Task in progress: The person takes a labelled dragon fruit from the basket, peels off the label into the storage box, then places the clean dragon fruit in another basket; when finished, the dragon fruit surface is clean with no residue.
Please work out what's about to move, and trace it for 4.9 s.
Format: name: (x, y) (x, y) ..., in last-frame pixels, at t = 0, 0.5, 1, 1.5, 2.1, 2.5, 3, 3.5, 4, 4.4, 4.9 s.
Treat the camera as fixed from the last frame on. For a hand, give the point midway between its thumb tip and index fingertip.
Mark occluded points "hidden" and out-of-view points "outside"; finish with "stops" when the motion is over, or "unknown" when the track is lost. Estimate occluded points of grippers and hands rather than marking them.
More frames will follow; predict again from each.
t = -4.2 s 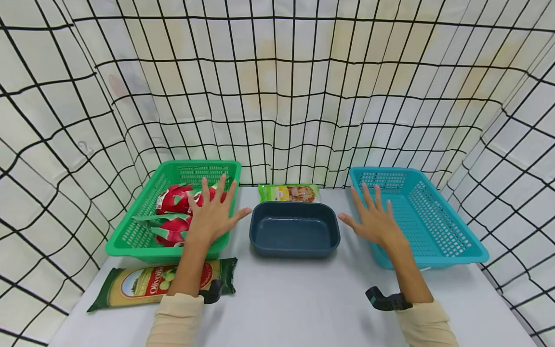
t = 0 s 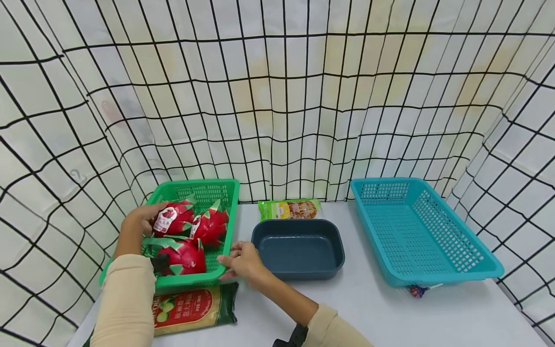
red dragon fruit: (175, 218) (173, 213) (171, 208) (168, 203) (180, 195) (198, 203) (211, 221) (239, 271) (271, 309) (284, 312) (288, 301)
white fruit sticker label: (165, 221) (164, 217) (162, 214) (161, 211) (175, 204) (191, 215) (203, 238) (241, 293) (282, 328) (294, 321) (299, 310)
left hand: (158, 210) (156, 203) (151, 198) (147, 194) (159, 189) (172, 195) (185, 215) (214, 255) (246, 289) (256, 294) (255, 292)
right hand: (211, 253) (211, 253) (211, 252) (212, 251) (215, 252) (224, 249) (260, 245) (283, 250) (284, 264) (284, 283) (285, 288)

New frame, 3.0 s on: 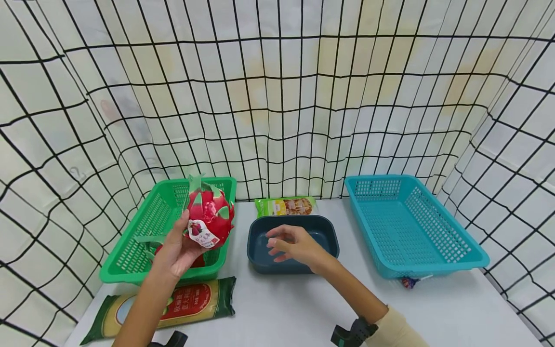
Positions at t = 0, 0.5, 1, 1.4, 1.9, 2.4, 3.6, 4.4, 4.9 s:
red dragon fruit: (210, 217) (237, 265) (269, 301) (281, 304) (285, 294) stops
white fruit sticker label: (202, 233) (239, 286) (280, 319) (291, 312) (295, 302) (296, 304) (295, 311) stops
left hand: (184, 211) (212, 249) (244, 282) (254, 287) (253, 285) (257, 284) stops
right hand: (258, 239) (279, 244) (281, 257) (281, 275) (282, 280) (283, 287) (283, 299) stops

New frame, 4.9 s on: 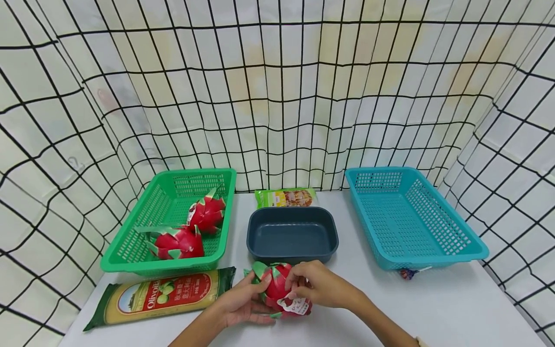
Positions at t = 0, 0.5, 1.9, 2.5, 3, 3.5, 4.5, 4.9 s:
white fruit sticker label: (295, 305) (297, 305) (281, 235) (272, 234) (268, 239) stops
right hand: (278, 292) (282, 295) (273, 232) (266, 231) (261, 236) (262, 239) (263, 236) (267, 225)

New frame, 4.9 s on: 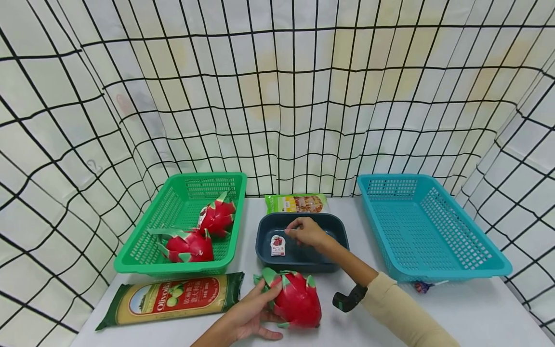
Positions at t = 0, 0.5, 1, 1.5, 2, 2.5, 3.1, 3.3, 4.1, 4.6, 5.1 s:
red dragon fruit: (297, 300) (297, 300) (297, 301) (295, 301) (290, 311) (289, 323) (321, 286) (335, 278) (384, 239) (410, 229) (424, 238)
left hand: (265, 280) (263, 281) (263, 279) (261, 279) (267, 285) (274, 285) (303, 253) (313, 249) (364, 219) (394, 213) (419, 227)
right hand: (276, 230) (326, 207) (419, 205) (469, 231) (473, 234) stops

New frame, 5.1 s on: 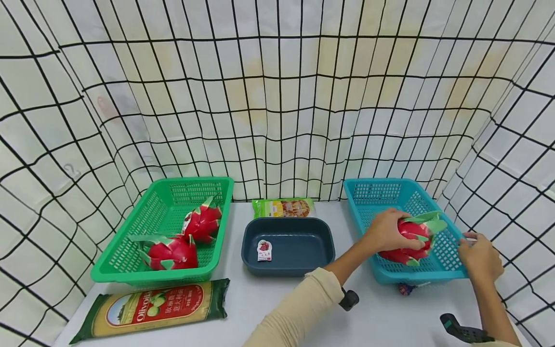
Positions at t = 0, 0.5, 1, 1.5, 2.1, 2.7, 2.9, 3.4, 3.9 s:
red dragon fruit: (407, 240) (405, 248) (401, 256) stops
left hand: (402, 230) (401, 240) (400, 248) (400, 248) (403, 253) (403, 242) (400, 238) (383, 240) (361, 249)

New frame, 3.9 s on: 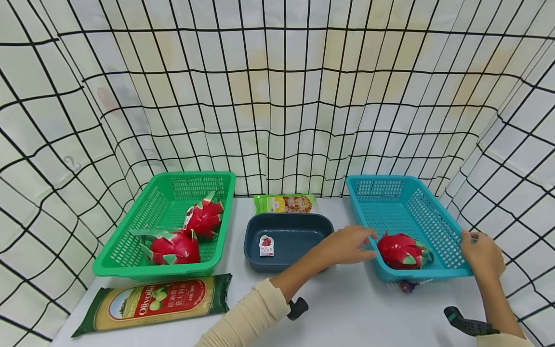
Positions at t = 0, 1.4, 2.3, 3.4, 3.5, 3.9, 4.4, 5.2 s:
red dragon fruit with sticker: (204, 218) (204, 218) (204, 218) (204, 218) (204, 217) (205, 218) (205, 218) (199, 202)
left hand: (365, 247) (205, 201) (184, 200) (190, 206) (191, 206) (190, 206) (194, 207) (181, 192)
right hand: (458, 234) (300, 213) (210, 250) stops

